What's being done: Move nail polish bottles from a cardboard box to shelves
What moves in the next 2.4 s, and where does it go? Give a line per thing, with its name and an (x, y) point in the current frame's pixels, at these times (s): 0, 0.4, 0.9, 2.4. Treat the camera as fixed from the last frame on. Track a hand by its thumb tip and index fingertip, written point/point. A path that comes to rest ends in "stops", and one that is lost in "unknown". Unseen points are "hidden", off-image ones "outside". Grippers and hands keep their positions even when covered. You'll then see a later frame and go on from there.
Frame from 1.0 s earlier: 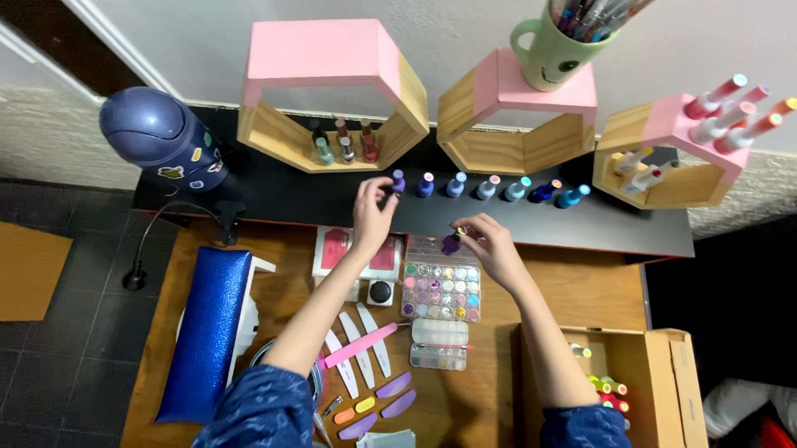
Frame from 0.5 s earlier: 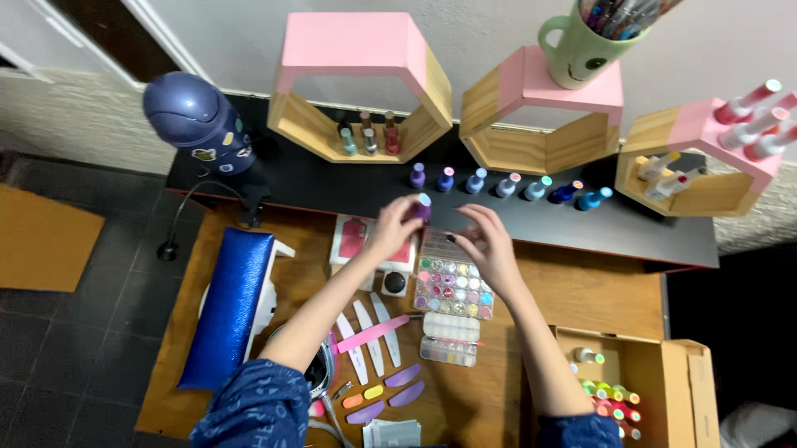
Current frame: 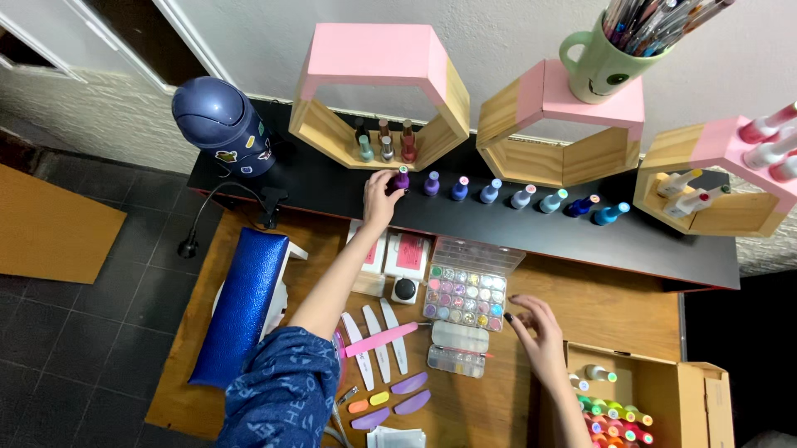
dark purple nail polish bottle: (401, 179) (403, 181) (404, 176) (427, 195)
left hand: (403, 190)/(398, 172) (406, 194)/(401, 170) (403, 188)/(399, 170) (451, 389)/(450, 382)
right hand: (511, 319)/(510, 301) (518, 340)/(515, 324) (523, 345)/(521, 330) outside

